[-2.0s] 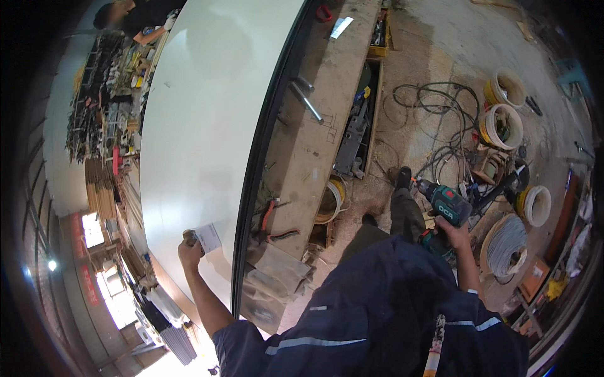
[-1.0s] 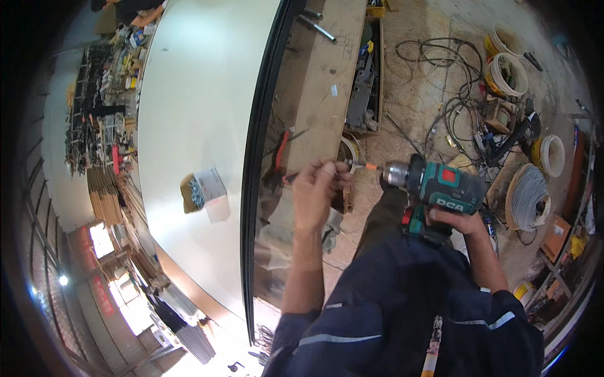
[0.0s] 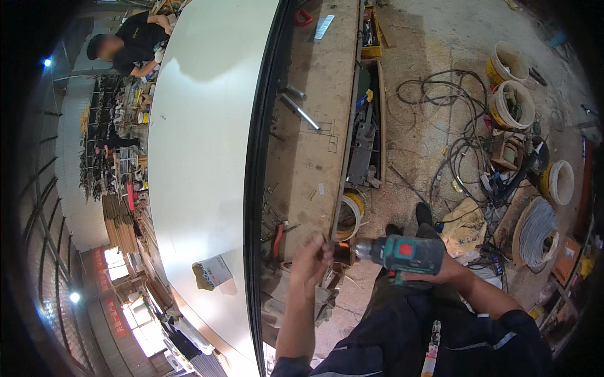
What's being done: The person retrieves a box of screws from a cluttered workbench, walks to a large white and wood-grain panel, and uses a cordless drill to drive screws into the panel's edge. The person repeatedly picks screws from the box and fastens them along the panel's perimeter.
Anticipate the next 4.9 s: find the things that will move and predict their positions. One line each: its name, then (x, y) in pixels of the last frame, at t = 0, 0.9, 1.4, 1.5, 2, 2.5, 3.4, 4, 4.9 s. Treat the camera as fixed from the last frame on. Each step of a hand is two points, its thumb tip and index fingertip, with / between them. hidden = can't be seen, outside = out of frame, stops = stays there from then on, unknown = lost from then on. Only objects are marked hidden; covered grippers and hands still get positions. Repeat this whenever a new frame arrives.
teal cordless drill: (410, 256) (337, 193) (349, 186) (346, 193) (336, 209) (339, 228) (339, 222) (330, 225) (332, 208)
metal screw: hidden hidden hidden hidden (258, 170) (256, 182) (256, 184) hidden hidden
left hand: (319, 237)/(324, 238) (274, 170)/(278, 167) (270, 165)/(282, 163) (267, 168)/(281, 165) (255, 202)/(231, 178) (251, 206)/(233, 179) (252, 207)/(232, 181) (251, 207)/(232, 181) (259, 206)/(234, 180)
right hand: (402, 280)/(396, 255) (327, 219)/(322, 219) (337, 208)/(329, 205) (334, 215)/(329, 214) (320, 234)/(317, 216) (326, 247)/(317, 229) (321, 244)/(312, 229) (318, 244)/(309, 231) (319, 235)/(314, 219)

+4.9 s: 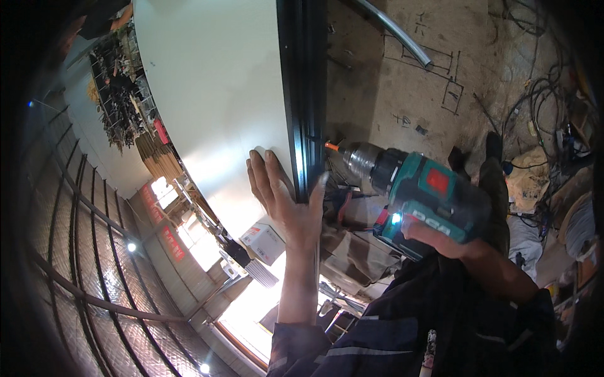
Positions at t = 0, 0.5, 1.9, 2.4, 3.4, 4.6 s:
teal cordless drill: (429, 196) (437, 169) (480, 300) (441, 319) (364, 297) (358, 291)
metal screw: hidden hidden (259, 274) (371, 308) (319, 274) (314, 277)
left hand: (314, 177)/(268, 153) (324, 168)/(268, 145) (258, 279)/(257, 272) (371, 312)/(378, 305) (318, 276)/(325, 273) (313, 283)/(303, 281)
right hand: (407, 238)/(402, 210) (415, 204)/(408, 193) (466, 306)/(472, 297) (432, 322)/(432, 317) (355, 305)/(354, 299) (349, 300)/(347, 291)

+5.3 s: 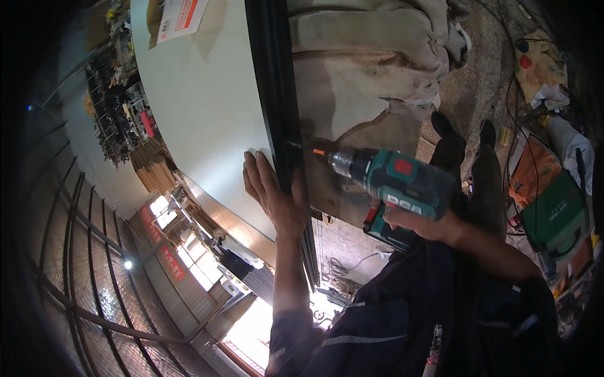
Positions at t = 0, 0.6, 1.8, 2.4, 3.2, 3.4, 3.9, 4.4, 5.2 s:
teal cordless drill: (404, 185) (406, 196) (398, 180) (401, 183) (400, 175) (404, 165) (463, 166) (529, 199) (515, 228)
left hand: (292, 172)/(260, 154) (293, 174)/(257, 156) (294, 175)/(262, 155) (292, 173)/(260, 154) (293, 172)/(260, 154) (297, 172)/(263, 154) (294, 168)/(267, 151) (153, 31)/(155, 29) (146, 24)/(152, 25)
right hand: (384, 219)/(376, 196) (380, 229)/(373, 208) (373, 213)/(369, 193) (376, 218)/(369, 195) (375, 209)/(369, 186) (380, 202)/(375, 185) (442, 202)/(428, 183) (504, 219)/(507, 197) (493, 240)/(497, 221)

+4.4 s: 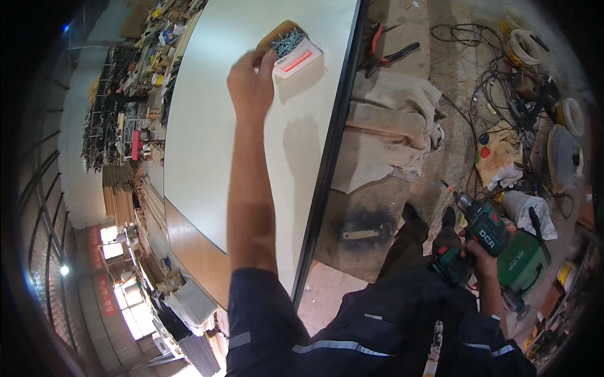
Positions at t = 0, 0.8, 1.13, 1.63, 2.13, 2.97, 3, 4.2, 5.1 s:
teal cordless drill: (484, 226) (478, 251) (476, 261) (472, 295) (477, 303) (389, 351) (387, 352) (336, 348) (340, 345)
metal screw: hidden hidden (230, 94) (254, 132) (289, 243) (330, 341) (329, 342) (288, 326) (283, 319)
left hand: (272, 57)/(267, 56) (257, 47)/(254, 51) (232, 101)/(232, 99) (252, 136)/(253, 131) (311, 122)/(310, 123) (325, 342)/(331, 339) (325, 342)/(331, 339) (286, 329)/(295, 323) (281, 346)/(272, 340)
right hand: (469, 244)/(468, 231) (463, 264)/(463, 252) (460, 276)/(460, 263) (459, 306)/(463, 297) (461, 309)/(464, 301) (382, 361)/(381, 349) (380, 362)/(379, 350) (328, 354)/(329, 345) (329, 354)/(329, 342)

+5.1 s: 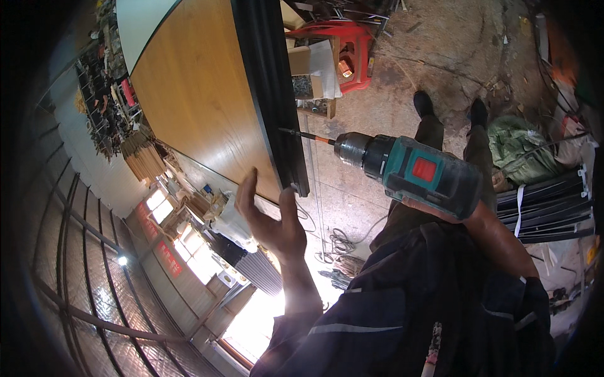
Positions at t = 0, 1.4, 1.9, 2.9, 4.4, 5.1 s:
teal cordless drill: (427, 176) (402, 200) (398, 187) (401, 187) (406, 181) (405, 175)
metal screw: (285, 130) (283, 145) hidden hidden hidden hidden
left hand: (284, 190)/(255, 175) (290, 175)/(248, 153) (288, 174)/(249, 150) (297, 167)/(241, 144) (297, 167)/(240, 145) (277, 167)/(240, 150)
right hand: (408, 207)/(402, 170) (391, 199)/(373, 157) (387, 190)/(371, 145) (391, 186)/(374, 145) (397, 200)/(382, 150) (388, 191)/(370, 147)

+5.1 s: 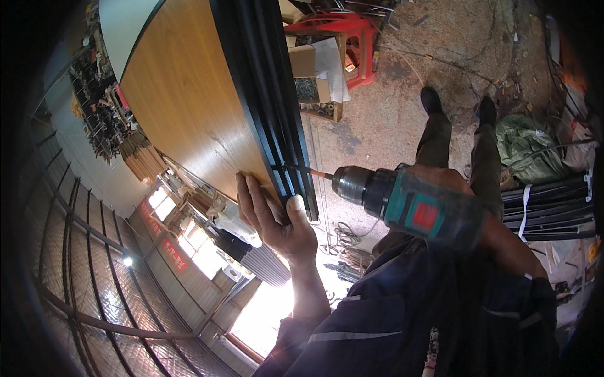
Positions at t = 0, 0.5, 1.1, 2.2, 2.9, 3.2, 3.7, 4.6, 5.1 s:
teal cordless drill: (429, 209) (428, 218) (423, 217) (436, 208) (538, 171) (542, 213) (547, 203) hidden hidden
left hand: (288, 193)/(246, 178) (288, 194)/(251, 176) (288, 192)/(253, 175) (299, 188)/(258, 171) (306, 179)/(273, 154) (293, 120)/(257, 83) (220, 27)/(201, 21) unknown
right hand: (410, 224)/(394, 175) (411, 222)/(395, 176) (411, 221)/(393, 168) (413, 204)/(402, 167) (522, 191)/(533, 175) (529, 217)/(534, 213) (537, 206)/(540, 202) unknown

